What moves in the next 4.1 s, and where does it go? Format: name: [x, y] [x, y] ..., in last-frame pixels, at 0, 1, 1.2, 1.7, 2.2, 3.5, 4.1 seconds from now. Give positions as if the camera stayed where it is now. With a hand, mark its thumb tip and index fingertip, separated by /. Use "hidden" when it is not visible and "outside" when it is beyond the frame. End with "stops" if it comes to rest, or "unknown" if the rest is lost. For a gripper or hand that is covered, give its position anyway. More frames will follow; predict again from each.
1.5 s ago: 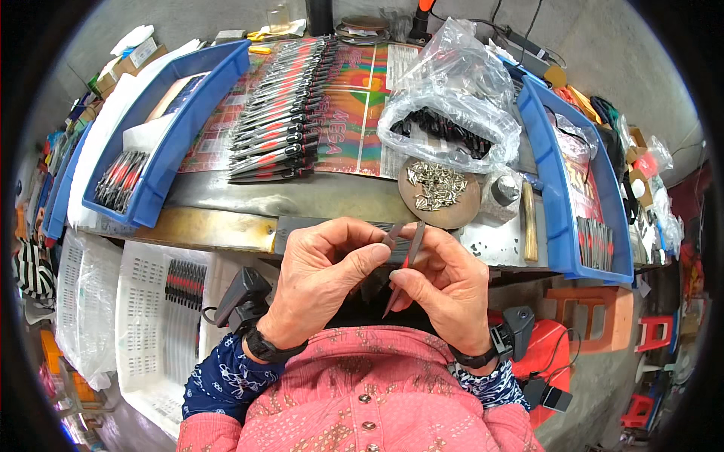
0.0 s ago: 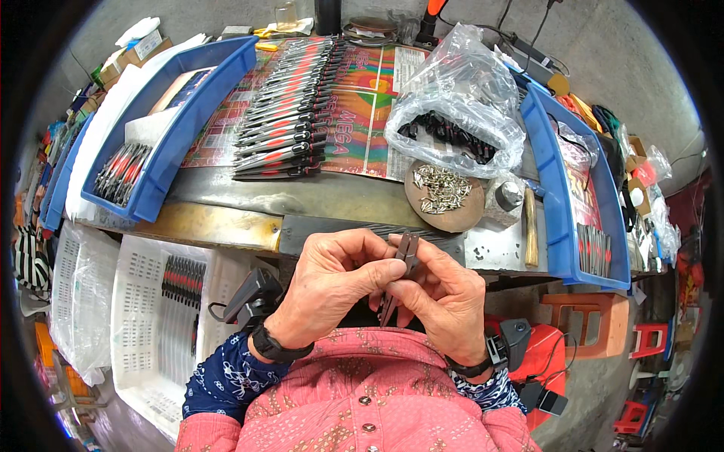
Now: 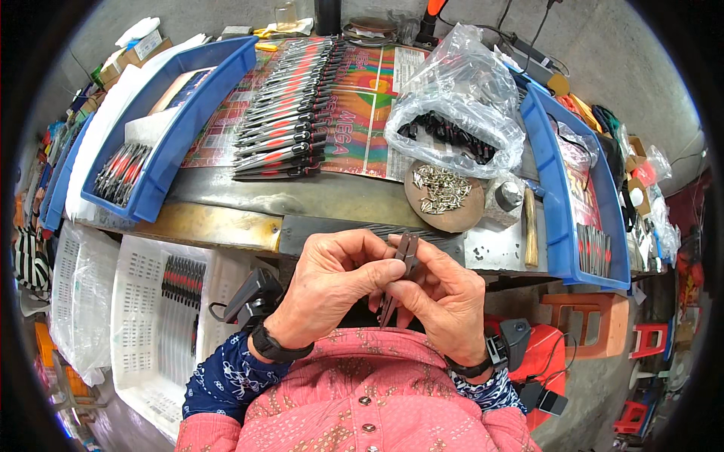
grey and red compass leg: [393, 282] [388, 288] [388, 288] [387, 282] [395, 218] [377, 267] [367, 282]
grey and red compass leg: [399, 282] [396, 286] [396, 286] [395, 281] [403, 218] [384, 269] [372, 287]
left hand: [397, 265]/[394, 266] [394, 267]/[391, 266] [394, 265]/[388, 266] [393, 260]/[392, 259] [401, 181]/[398, 180] [396, 235]/[391, 240] [394, 261]/[394, 256]
right hand: [389, 284]/[394, 233] [390, 283]/[390, 238] [390, 286]/[389, 239] [389, 279]/[385, 239] [394, 206]/[389, 163] [397, 213]/[397, 222] [404, 242]/[404, 232]

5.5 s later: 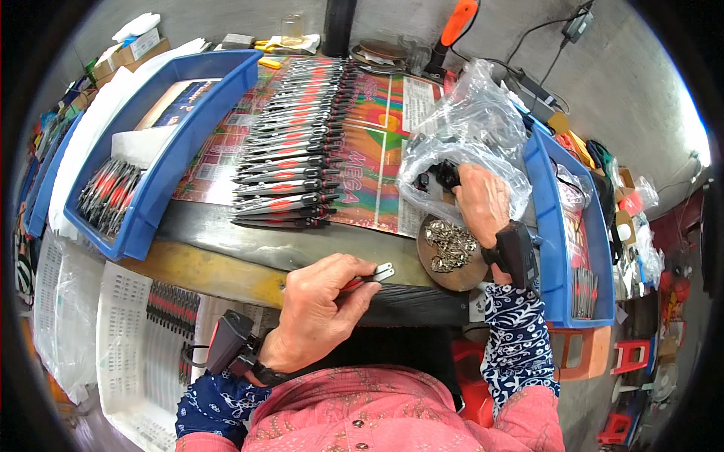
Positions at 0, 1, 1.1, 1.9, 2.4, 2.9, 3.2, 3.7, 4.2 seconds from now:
grey and red compass leg: [362, 279] [366, 313] [368, 318] [386, 338] [388, 344] [388, 352] [384, 356] [375, 361] hidden
grey and red compass leg: [362, 284] [367, 317] [369, 324] [388, 341] [389, 347] [388, 355] [385, 358] [376, 364] hidden
black plastic compass head: hidden [448, 287] [444, 297] [427, 326] [411, 338] [409, 345] [402, 352] [396, 358] [392, 358]
left hand: [372, 286]/[371, 270] [382, 320]/[382, 304] [384, 325]/[384, 309] [387, 344]/[395, 328] [384, 352]/[388, 338] [386, 360]/[391, 344] [384, 363]/[389, 348] [379, 367]/[383, 354] [377, 366]/[381, 354]
right hand: [459, 188]/[468, 182] [441, 294]/[440, 274] [436, 304]/[436, 285] [427, 331]/[424, 312] [416, 338]/[410, 327] [410, 351]/[404, 335] [401, 356]/[400, 341] [400, 361]/[397, 348] [396, 361]/[394, 349]

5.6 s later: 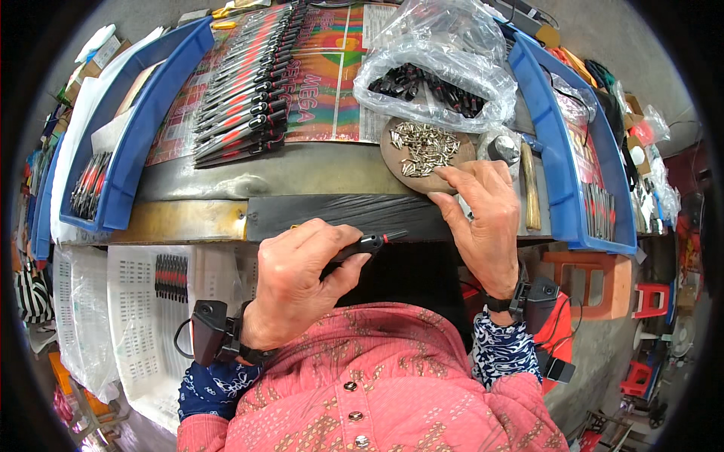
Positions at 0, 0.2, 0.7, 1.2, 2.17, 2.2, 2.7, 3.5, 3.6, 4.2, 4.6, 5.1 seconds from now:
black plastic compass head: [374, 242] [367, 236] [366, 239] [371, 250] [375, 264] [375, 264] [372, 266] [374, 260] [374, 262] [379, 246] [391, 236] [370, 223]
left hand: [357, 258]/[354, 238] [349, 253]/[346, 233] [350, 257]/[345, 235] [354, 266]/[349, 249] [362, 280]/[356, 264] [362, 279]/[356, 264] [356, 276]/[360, 258] [356, 274]/[359, 254] [358, 275]/[361, 254] [368, 257]/[367, 242] [371, 251]/[373, 234] [354, 240]/[351, 223]
right hand: [437, 196]/[444, 170] [426, 200]/[434, 168] [428, 200]/[431, 183] [430, 210]/[433, 202] [391, 258]/[395, 251] [392, 259]/[395, 251] [383, 260]/[383, 252] [379, 255]/[370, 251] [381, 254]/[371, 256] [381, 237]/[377, 237] [399, 232]/[394, 224] [421, 201]/[426, 171]

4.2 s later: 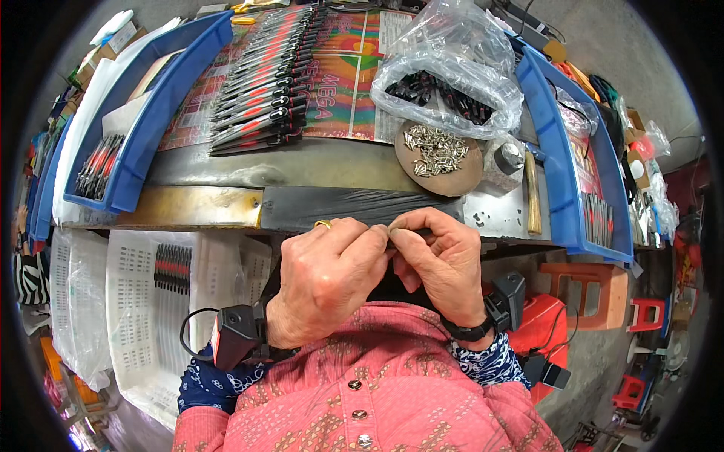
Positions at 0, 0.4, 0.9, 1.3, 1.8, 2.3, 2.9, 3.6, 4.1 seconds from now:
black plastic compass head: [390, 240] [403, 230] [383, 217] [383, 220] [384, 233] [385, 241] [387, 252] [385, 248] [389, 245]
left hand: [379, 250]/[380, 234] [382, 245]/[386, 227] [366, 234]/[365, 216] [367, 238]/[363, 223] [366, 248]/[367, 230] [374, 264]/[377, 246] [370, 264]/[370, 247] stops
right hand: [393, 231]/[389, 232] [410, 227]/[405, 219] [430, 201]/[437, 173] [434, 197]/[437, 182] [423, 220]/[431, 214] [393, 252]/[399, 242] [405, 253]/[412, 244] [395, 255]/[403, 245] [397, 247]/[394, 229]

